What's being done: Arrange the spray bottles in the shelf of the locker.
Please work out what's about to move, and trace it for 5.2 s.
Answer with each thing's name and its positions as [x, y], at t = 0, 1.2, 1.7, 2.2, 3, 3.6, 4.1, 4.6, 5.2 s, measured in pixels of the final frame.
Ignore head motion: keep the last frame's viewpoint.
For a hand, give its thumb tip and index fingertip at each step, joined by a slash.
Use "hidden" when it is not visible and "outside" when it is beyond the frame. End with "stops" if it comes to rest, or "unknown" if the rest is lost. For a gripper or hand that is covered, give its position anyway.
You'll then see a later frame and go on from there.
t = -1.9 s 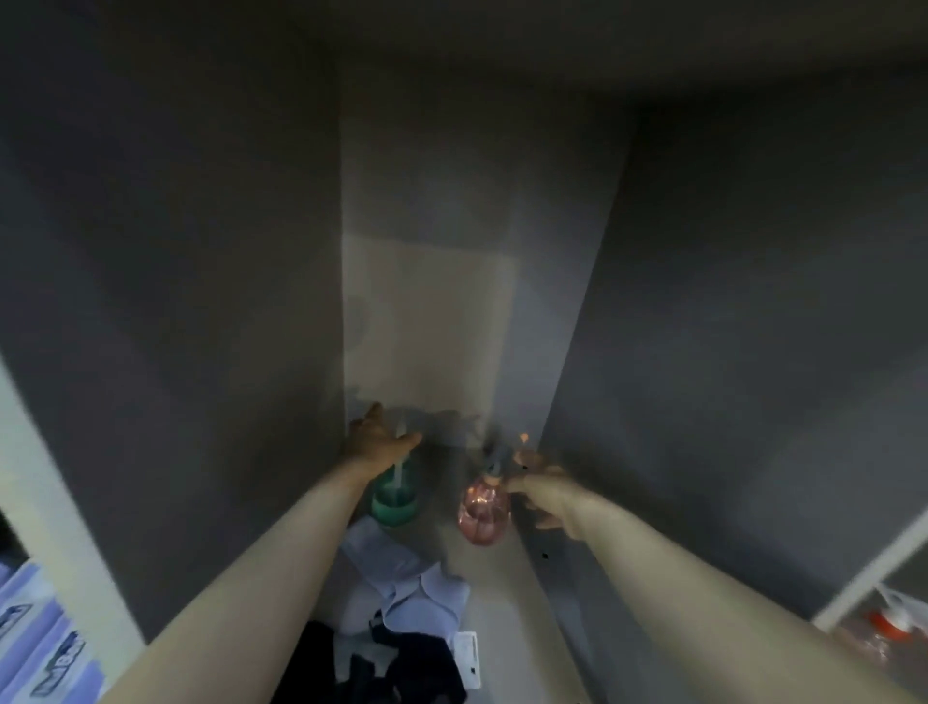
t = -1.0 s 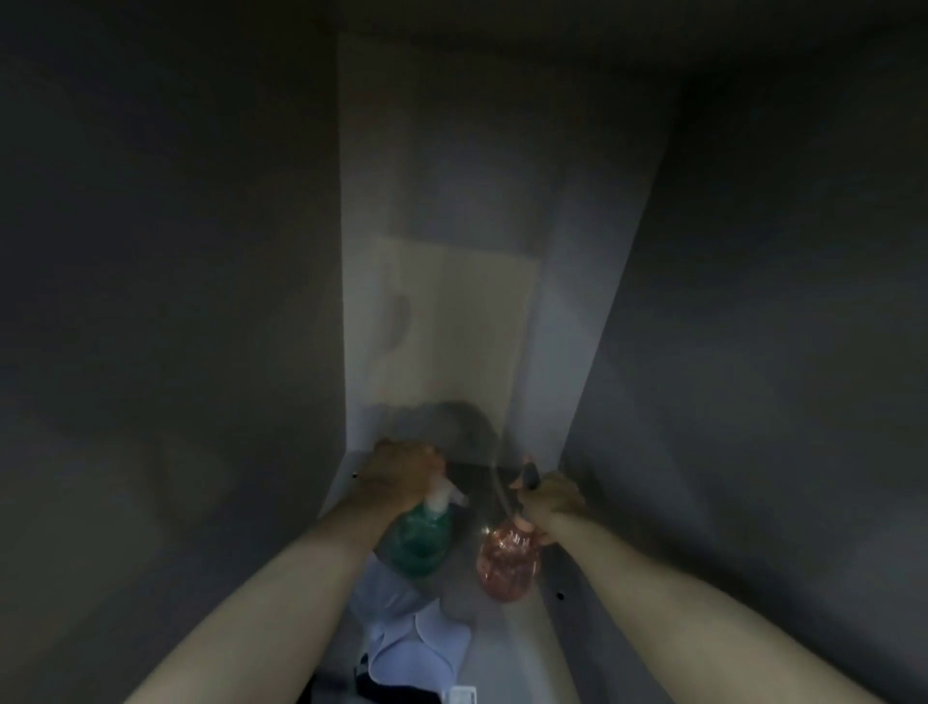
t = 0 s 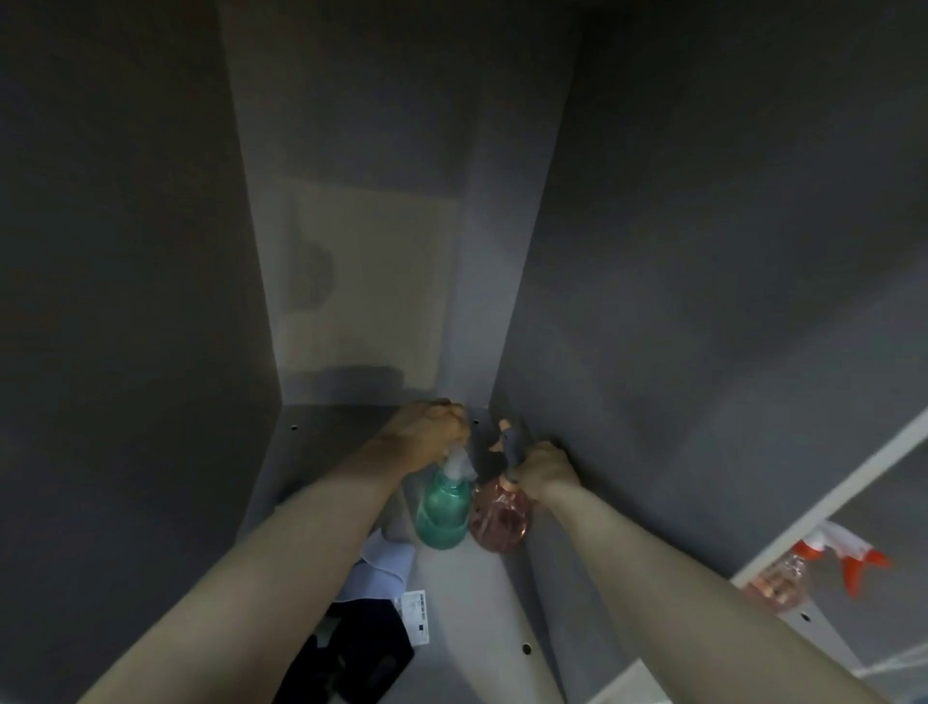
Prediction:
pink spray bottle with red and white trigger: [784, 579] [784, 579] [784, 579] [811, 585] [868, 699] outside [368, 474] [390, 491] [388, 518]
left hand: [447, 445]/[456, 442] [565, 562]/[580, 536] [902, 700]/outside [903, 584]/[848, 519] outside outside [367, 419]/[351, 432] [380, 407]/[379, 440] [416, 445]/[394, 457]
right hand: [506, 476]/[520, 464] [607, 608]/[612, 550] outside [878, 559]/[878, 525] outside [513, 677]/[514, 654] [388, 418]/[400, 391] [394, 595]/[393, 558] [296, 669]/[283, 639]

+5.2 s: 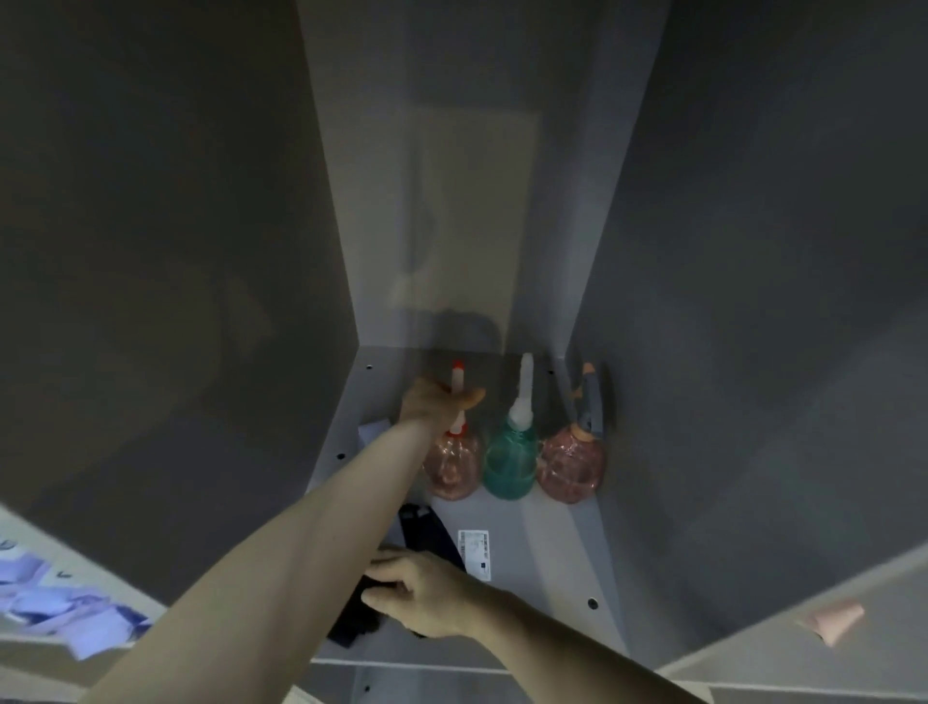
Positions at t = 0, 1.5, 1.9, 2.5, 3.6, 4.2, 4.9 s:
lavender resistance band: [376, 434] hidden hidden hidden hidden hidden [563, 571]

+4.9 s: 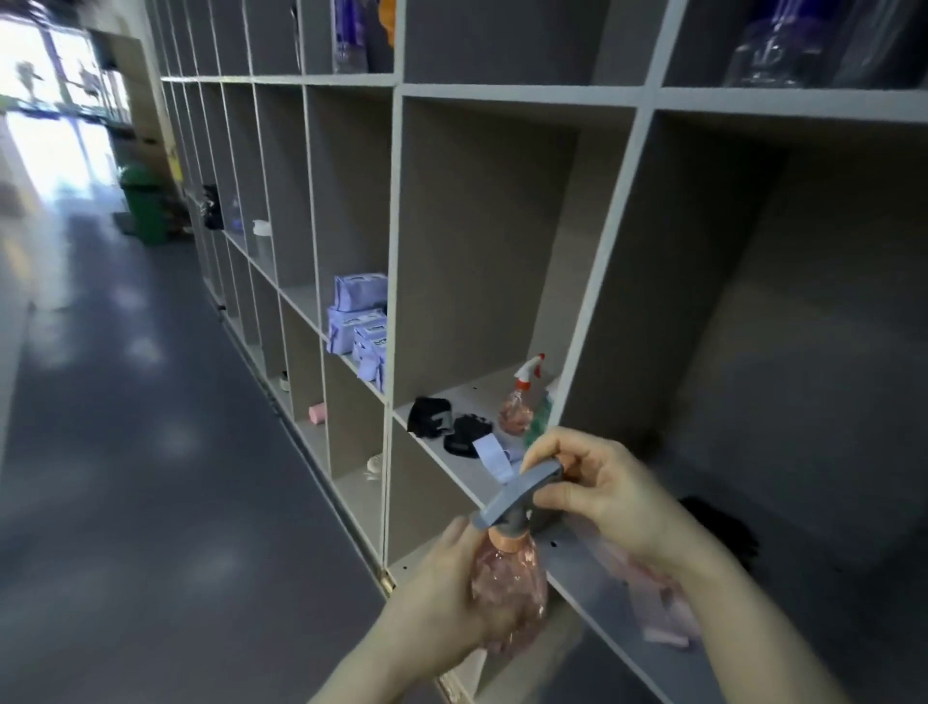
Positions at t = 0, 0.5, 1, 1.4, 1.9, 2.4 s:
pink spray bottle with grey trigger: [508, 576] [425, 389] [454, 355] [473, 359] [485, 369] [454, 318]
left hand: [531, 601]/[525, 508] [447, 400]/[435, 381] [470, 361]/[466, 356] [490, 374]/[482, 369] [497, 381]/[481, 364] [471, 380]/[479, 355]
right hand: [531, 499]/[522, 481] [448, 383]/[451, 372] [467, 387]/[472, 367] [479, 412]/[497, 391] [479, 406]/[498, 396] [463, 386]/[479, 375]

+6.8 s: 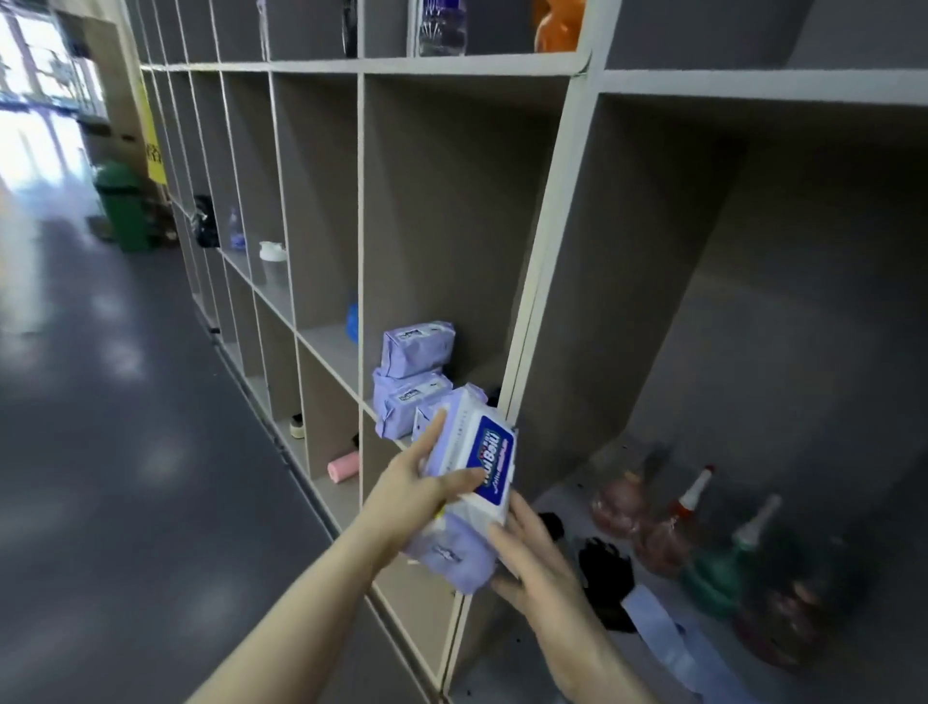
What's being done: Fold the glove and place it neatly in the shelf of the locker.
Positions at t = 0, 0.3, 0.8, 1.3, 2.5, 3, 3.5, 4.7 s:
purple pack of wet wipes: [464, 491] [423, 372] [436, 363] stops
black and grey fingerless glove: hidden [513, 399] [513, 399] [513, 399] [513, 399] [510, 401] [508, 405] [435, 393]
left hand: [483, 480]/[450, 409] [439, 366]/[427, 322] [441, 366]/[444, 339] [435, 362]/[444, 348] [449, 316]/[459, 309] [457, 322]/[467, 311] [465, 328]/[476, 320] [436, 348]/[440, 374]
right hand: [480, 474]/[483, 431] [433, 460]/[453, 428] [429, 421]/[451, 406] [429, 417]/[450, 402] [491, 374]/[495, 366] [495, 396]/[512, 378] [508, 377]/[518, 378] [436, 367]/[435, 364]

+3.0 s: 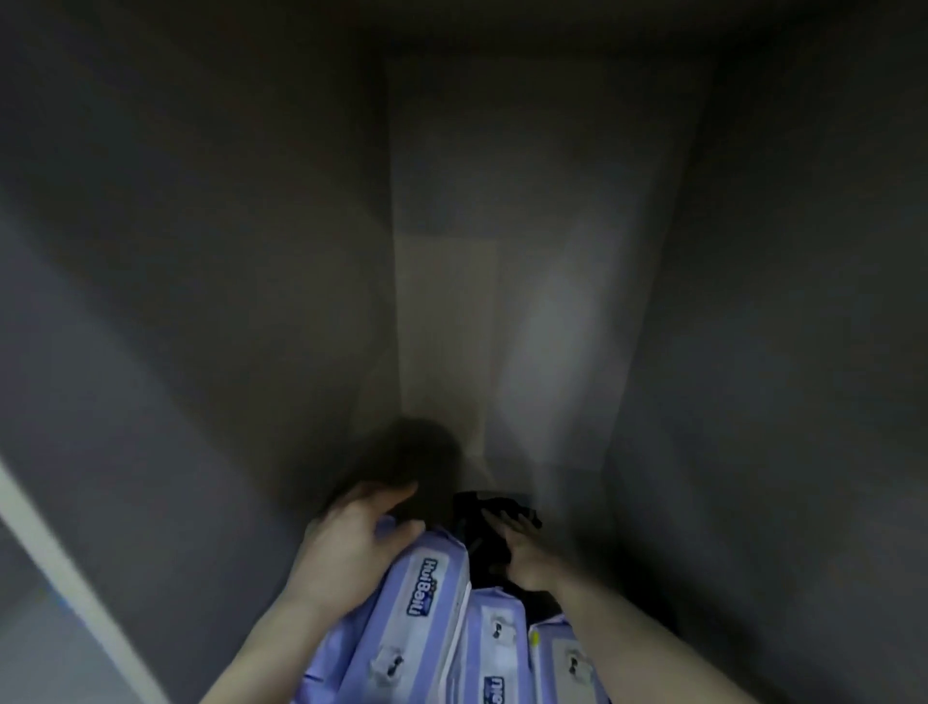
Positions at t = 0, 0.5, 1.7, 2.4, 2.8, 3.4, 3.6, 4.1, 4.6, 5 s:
black and grey fingerless glove: [496, 540] [510, 557] outside outside outside outside outside outside outside outside
left hand: [422, 516]/[418, 471] [438, 514]/[439, 479] outside outside outside outside outside outside outside outside
right hand: [490, 559]/[486, 507] [503, 522]/[507, 507] outside outside outside outside outside outside outside outside

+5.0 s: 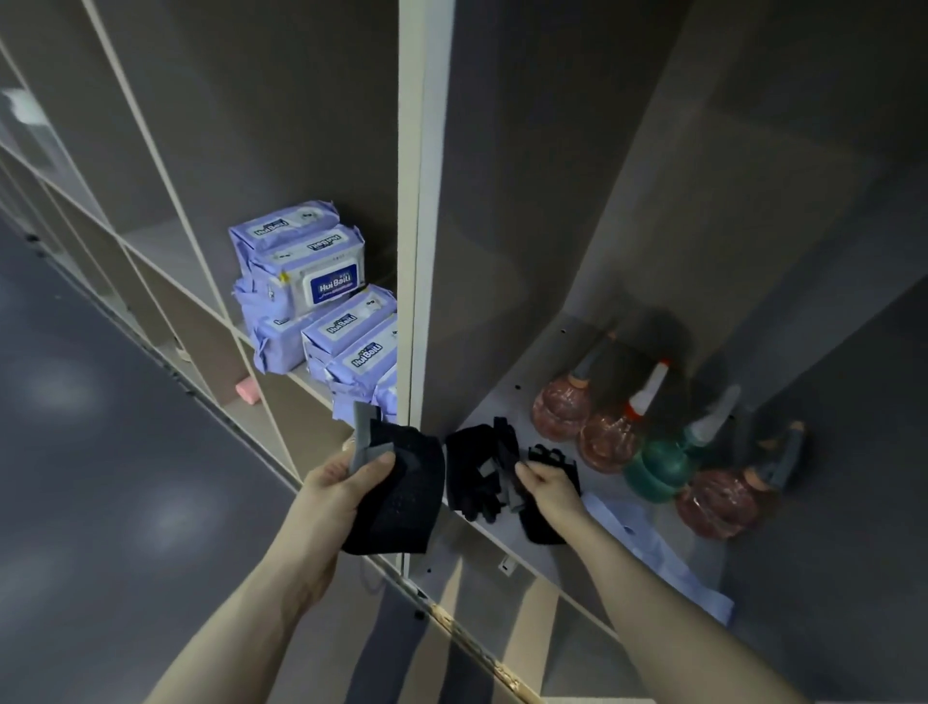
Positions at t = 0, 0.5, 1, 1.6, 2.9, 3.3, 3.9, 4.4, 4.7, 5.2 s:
black and grey fingerless glove: [394, 488] [475, 479] [490, 443] [493, 460] [506, 372] [590, 437] outside outside outside [756, 682]
black and grey fingerless glove: [486, 467] [565, 437] [589, 468] [686, 360] [540, 376] [635, 458] outside outside outside [754, 672]
left hand: [393, 458]/[408, 455] [486, 432]/[508, 441] [523, 413]/[527, 417] [481, 392]/[523, 418] [523, 387]/[578, 379] unknown
right hand: [520, 463]/[515, 462] [616, 418]/[572, 408] [594, 437]/[573, 419] [686, 354]/[689, 325] [521, 413]/[510, 360] [580, 467]/[583, 418] outside outside outside/[839, 693] outside/[817, 653]

